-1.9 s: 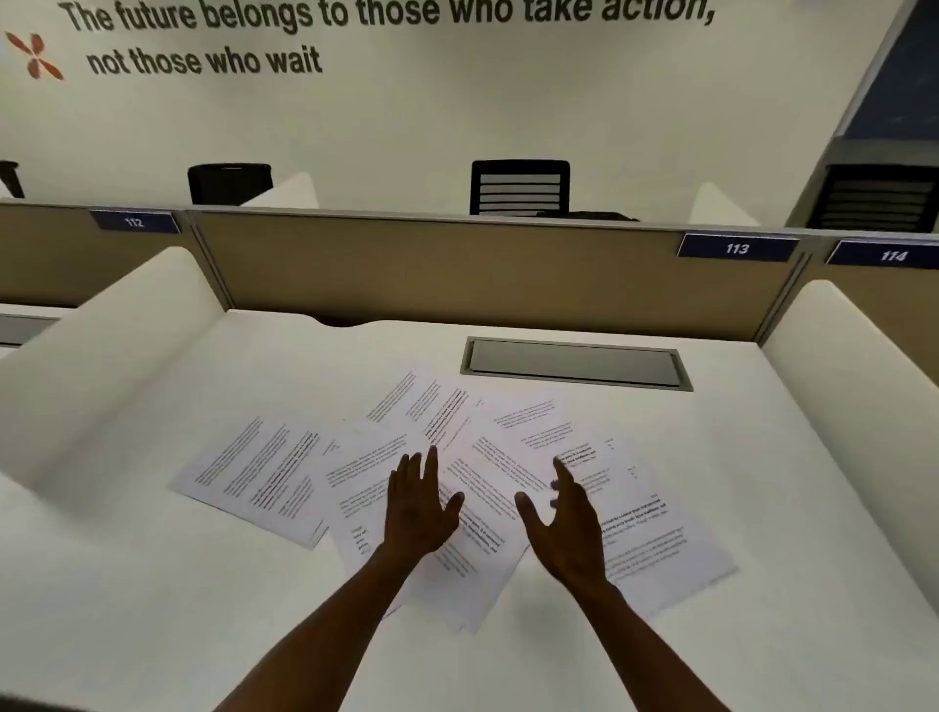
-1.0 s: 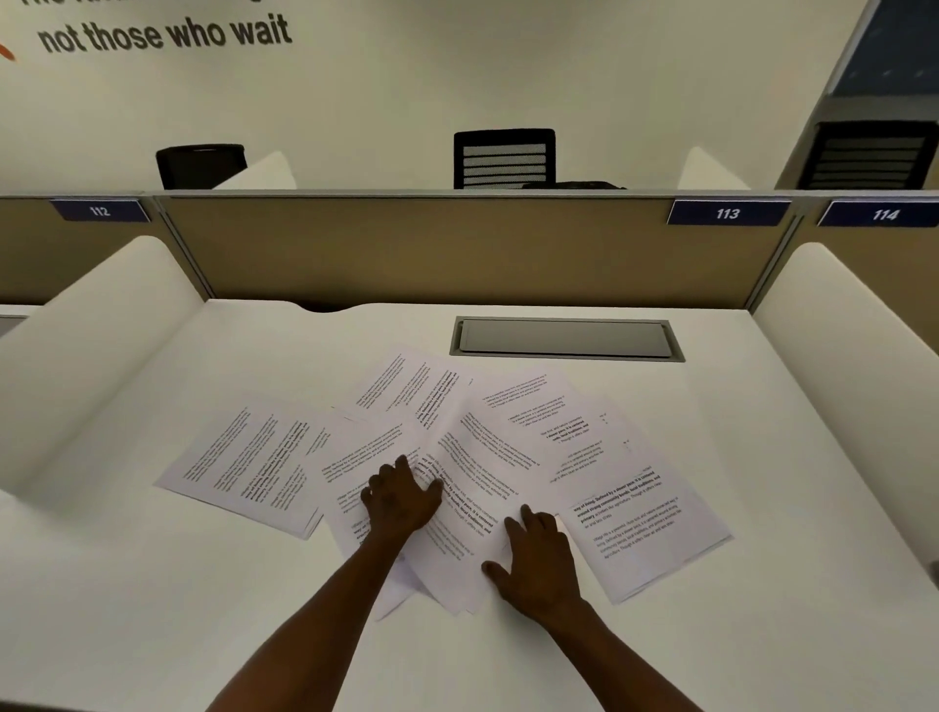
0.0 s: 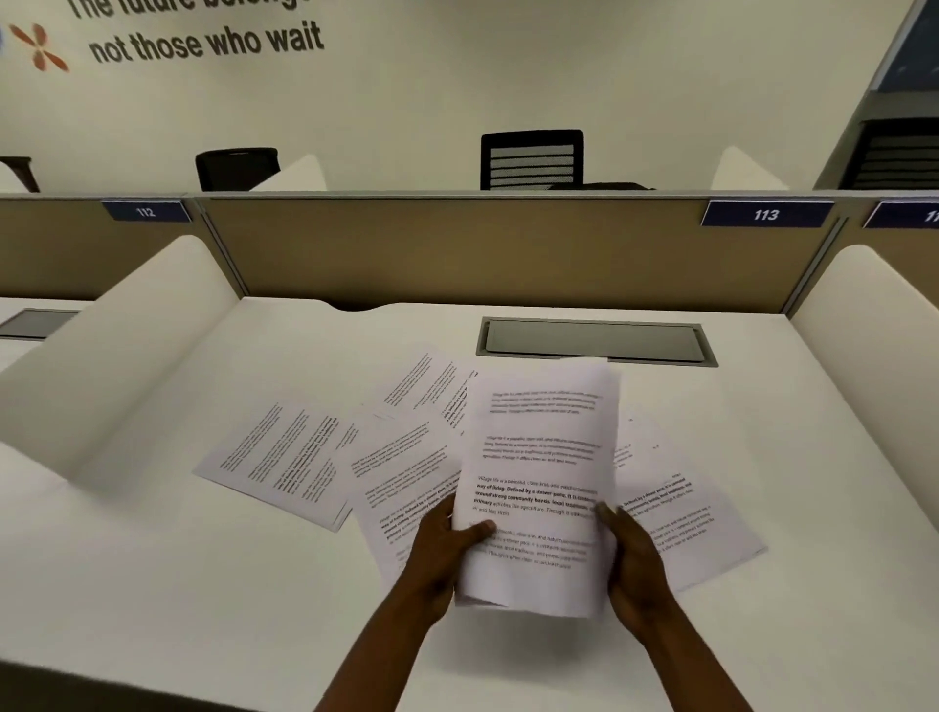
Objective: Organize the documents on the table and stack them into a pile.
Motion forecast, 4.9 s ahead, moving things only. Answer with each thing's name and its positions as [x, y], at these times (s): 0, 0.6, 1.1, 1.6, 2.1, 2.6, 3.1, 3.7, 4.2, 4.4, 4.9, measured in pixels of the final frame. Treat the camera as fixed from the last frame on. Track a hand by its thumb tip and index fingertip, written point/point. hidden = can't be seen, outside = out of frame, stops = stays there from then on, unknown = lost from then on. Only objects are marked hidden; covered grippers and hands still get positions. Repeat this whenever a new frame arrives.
printed paper sheets: [537, 484] [448, 506] [419, 502] [434, 508] [457, 540] [457, 552] hidden hidden hidden hidden hidden
printed paper sheets: [403, 487] [361, 509] [340, 495] hidden hidden hidden hidden hidden hidden hidden hidden
printed paper sheets: [628, 448] [628, 448] [628, 448] [628, 448] [559, 433] [528, 435] [463, 524] [479, 536] [472, 543] [467, 546] hidden
printed paper sheets: [678, 506] [678, 506] [678, 506] [678, 506] [678, 506] [678, 506] [678, 506] [631, 506] [548, 519] [509, 530] [468, 543]
left hand: [498, 529]/[490, 496] [411, 551]/[402, 540] [398, 526]/[383, 521] [398, 528]/[382, 504] [413, 554]/[374, 513] [409, 524]/[416, 535] [423, 551]/[414, 534] [418, 555]/[366, 510] [427, 540]/[421, 526] [421, 519]/[435, 533] [416, 549]/[410, 536]
right hand: [594, 506]/[580, 495] [483, 494]/[495, 462] [464, 515]/[469, 472] [469, 501]/[497, 457] [543, 489]/[551, 464] [496, 499]/[494, 483] [442, 557]/[458, 526] [562, 521]/[580, 485] [518, 498]/[526, 468] [462, 515]/[469, 483] [459, 523]/[469, 493]

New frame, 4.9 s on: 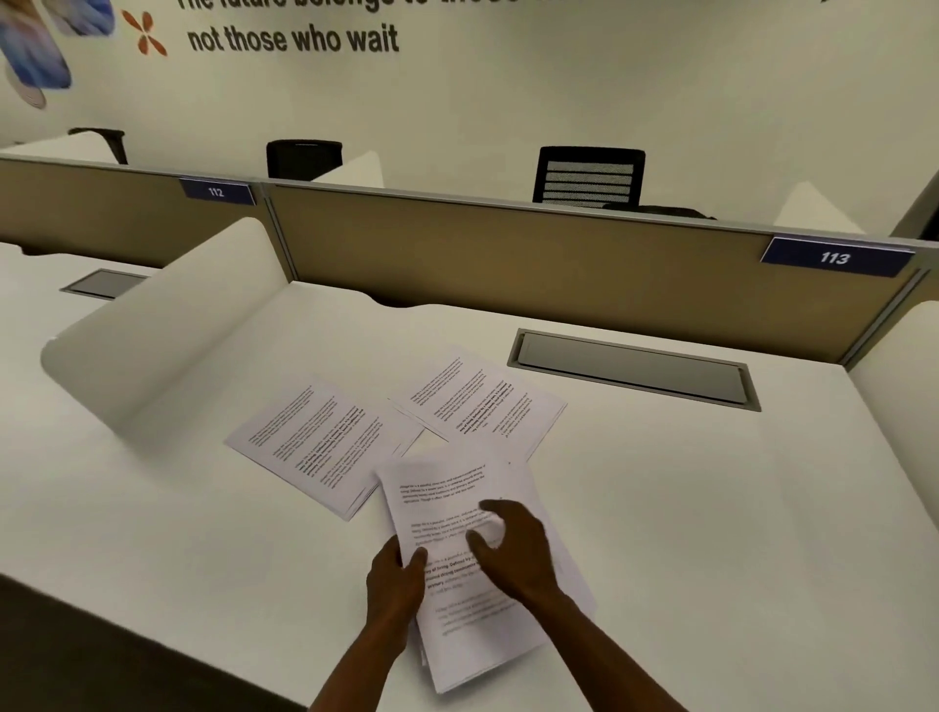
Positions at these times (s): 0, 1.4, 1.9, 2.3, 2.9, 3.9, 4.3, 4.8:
printed paper sheets: [477, 558] [413, 577] [413, 577] [413, 577] [413, 577] [413, 577] hidden hidden
printed paper sheets: [321, 442] [324, 444] [317, 448] [297, 447] [418, 494] [440, 523] [474, 550] [469, 553]
left hand: [423, 551]/[418, 537] [361, 515]/[356, 484] [339, 508]/[342, 496] [301, 471]/[304, 476] [414, 569]/[421, 572] [390, 527]/[376, 511] [420, 536]/[404, 528] [426, 543]/[385, 523]
right hand: [469, 532]/[483, 503] [494, 554]/[518, 515] [496, 551]/[519, 510] [493, 531]/[516, 493] [502, 467]/[493, 483] [503, 547]/[506, 516] [548, 568]/[556, 529] [522, 530]/[543, 501]

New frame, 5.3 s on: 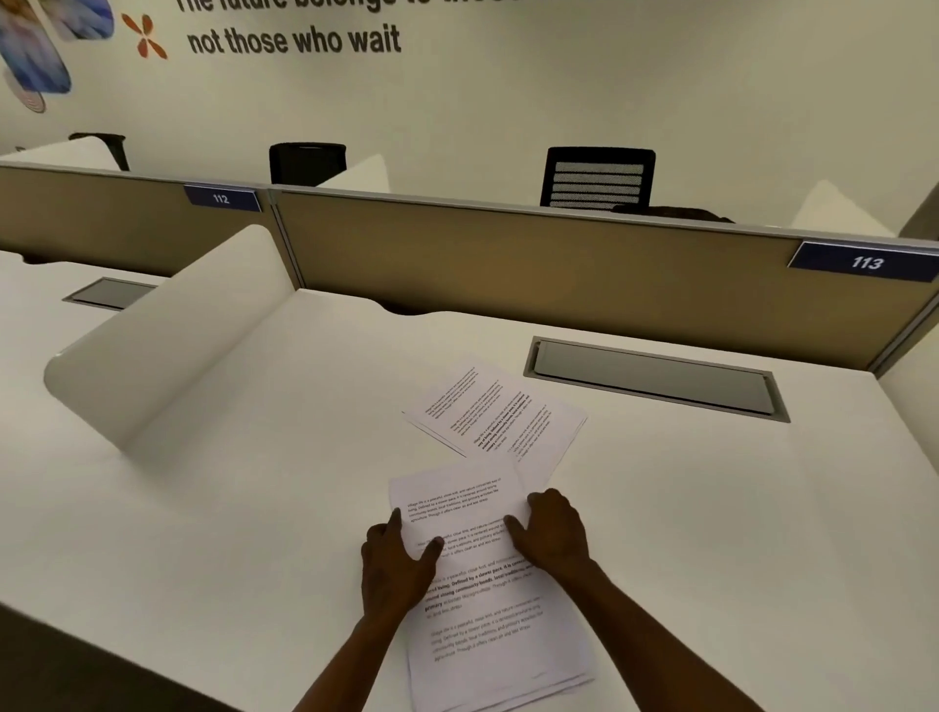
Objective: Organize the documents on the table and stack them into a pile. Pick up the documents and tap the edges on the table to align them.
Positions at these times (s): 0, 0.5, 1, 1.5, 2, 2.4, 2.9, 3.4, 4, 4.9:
printed paper sheets: [481, 580] [452, 583] [452, 583] [452, 583] [452, 583] [452, 583] [472, 677] [479, 674] [497, 599] hidden
printed paper sheets: [494, 417] [495, 417] [509, 427] [500, 429] [454, 522] [447, 542] [449, 543] [452, 543] [483, 475] [521, 450]
left hand: [439, 537]/[392, 509] [417, 540]/[373, 514] [420, 543]/[376, 515] [468, 495]/[448, 484] [409, 547]/[404, 518] [426, 585]/[378, 563] [413, 546]/[386, 559] [421, 556]/[420, 535] [435, 492]/[437, 465] [468, 476]/[458, 447]
right hand: [507, 514]/[529, 501] [517, 494]/[529, 459] [539, 484]/[532, 455] [511, 492]/[509, 468] [443, 557]/[463, 522] [476, 579]/[505, 519] [474, 581]/[506, 518] [478, 580]/[508, 522] [543, 487]/[542, 466] [575, 470]/[581, 445]

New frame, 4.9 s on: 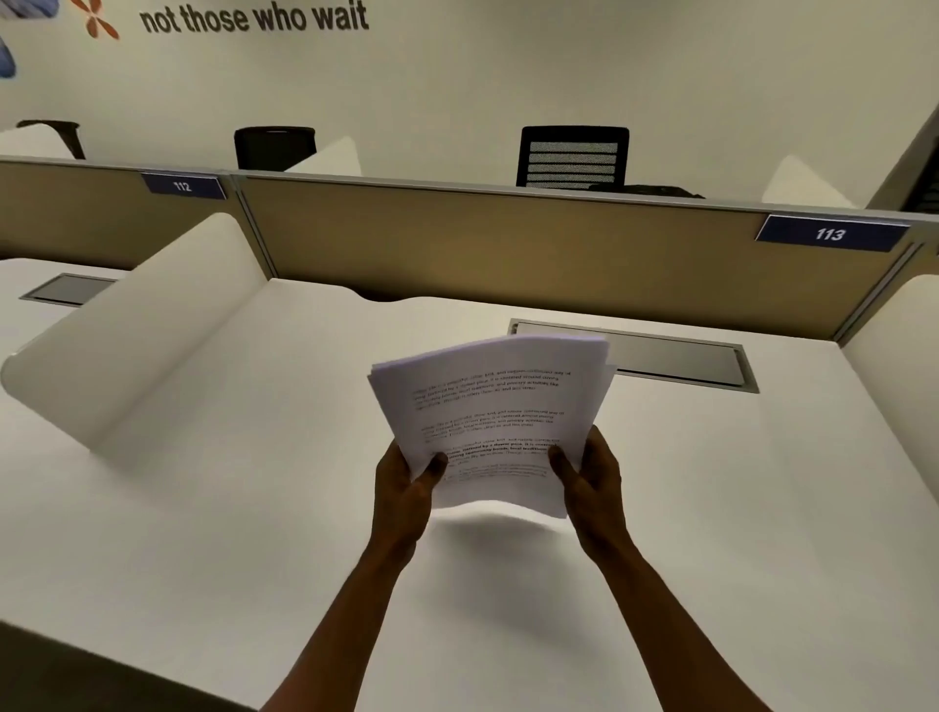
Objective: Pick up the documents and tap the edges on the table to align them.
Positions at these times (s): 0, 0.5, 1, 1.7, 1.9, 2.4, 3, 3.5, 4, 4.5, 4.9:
printed paper sheets: [494, 429] [484, 444] [488, 442] [484, 445] [484, 450] [472, 454] [479, 455] [484, 470] [485, 467] stops
left hand: [444, 458]/[434, 429] [446, 455]/[425, 432] [449, 456]/[419, 422] [441, 462]/[423, 429] [426, 409]/[372, 349] [426, 410]/[442, 397] [397, 427]/[400, 416] [411, 459]/[408, 445] stops
right hand: [550, 447]/[555, 422] [540, 458]/[547, 432] [542, 458]/[552, 432] [555, 452]/[551, 441] [554, 435]/[546, 427] [545, 424]/[552, 388] [561, 453]/[562, 432] [558, 475]/[562, 450] [556, 480]/[561, 454] stops

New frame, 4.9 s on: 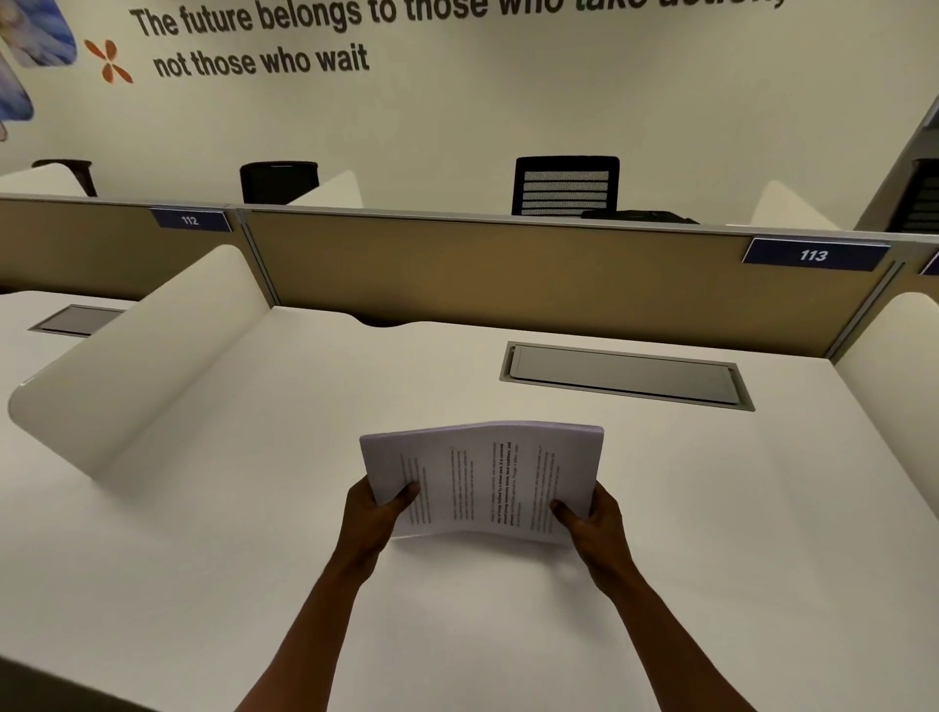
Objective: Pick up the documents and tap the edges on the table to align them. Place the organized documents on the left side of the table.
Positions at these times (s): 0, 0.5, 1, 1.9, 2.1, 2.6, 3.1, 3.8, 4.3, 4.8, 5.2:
printed paper sheets: [483, 482] [481, 475] [480, 456] [482, 459] [483, 461] [486, 445] [472, 463] [469, 485] [463, 482] [407, 426] [348, 382]
left hand: [416, 486]/[408, 468] [412, 444]/[343, 397] [441, 422]/[454, 419] [432, 467]/[439, 454] [433, 472]/[439, 457] [434, 399]/[342, 317] [433, 422]/[435, 441] [396, 469]/[402, 466] [390, 485]/[395, 478] [343, 460]/[351, 450] [328, 432]/[322, 423]
right hand: [552, 504]/[562, 474] [557, 484]/[557, 454] [556, 433]/[553, 411] [539, 467]/[534, 449] [537, 472]/[533, 449] [551, 435]/[541, 423] [534, 437]/[533, 425] [551, 480]/[550, 462] [544, 485]/[545, 461] [533, 401]/[516, 411] [377, 386]/[385, 377]

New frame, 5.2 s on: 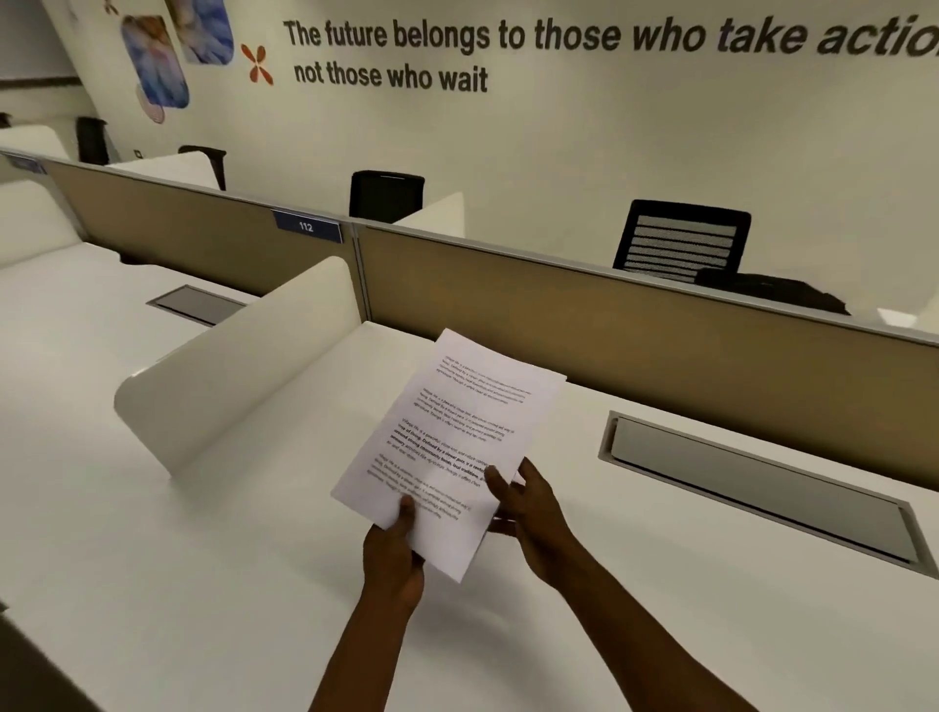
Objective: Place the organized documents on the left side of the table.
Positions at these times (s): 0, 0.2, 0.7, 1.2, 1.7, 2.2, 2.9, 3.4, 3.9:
printed paper sheets: [448, 448] [443, 457] [422, 438] [383, 380] [369, 359] [364, 362] stops
left hand: [414, 499]/[406, 481] [396, 490]/[383, 485] [360, 457]/[355, 445] [330, 397]/[322, 388] [321, 359]/[310, 354] [313, 366]/[299, 366] [316, 367]/[300, 370] stops
right hand: [485, 468]/[490, 452] [468, 464]/[475, 438] [451, 439]/[463, 428] [416, 385]/[415, 384] [404, 373]/[396, 371] [390, 383]/[391, 365] [392, 375]/[393, 364] [392, 378]/[393, 371] [392, 389]/[400, 372]

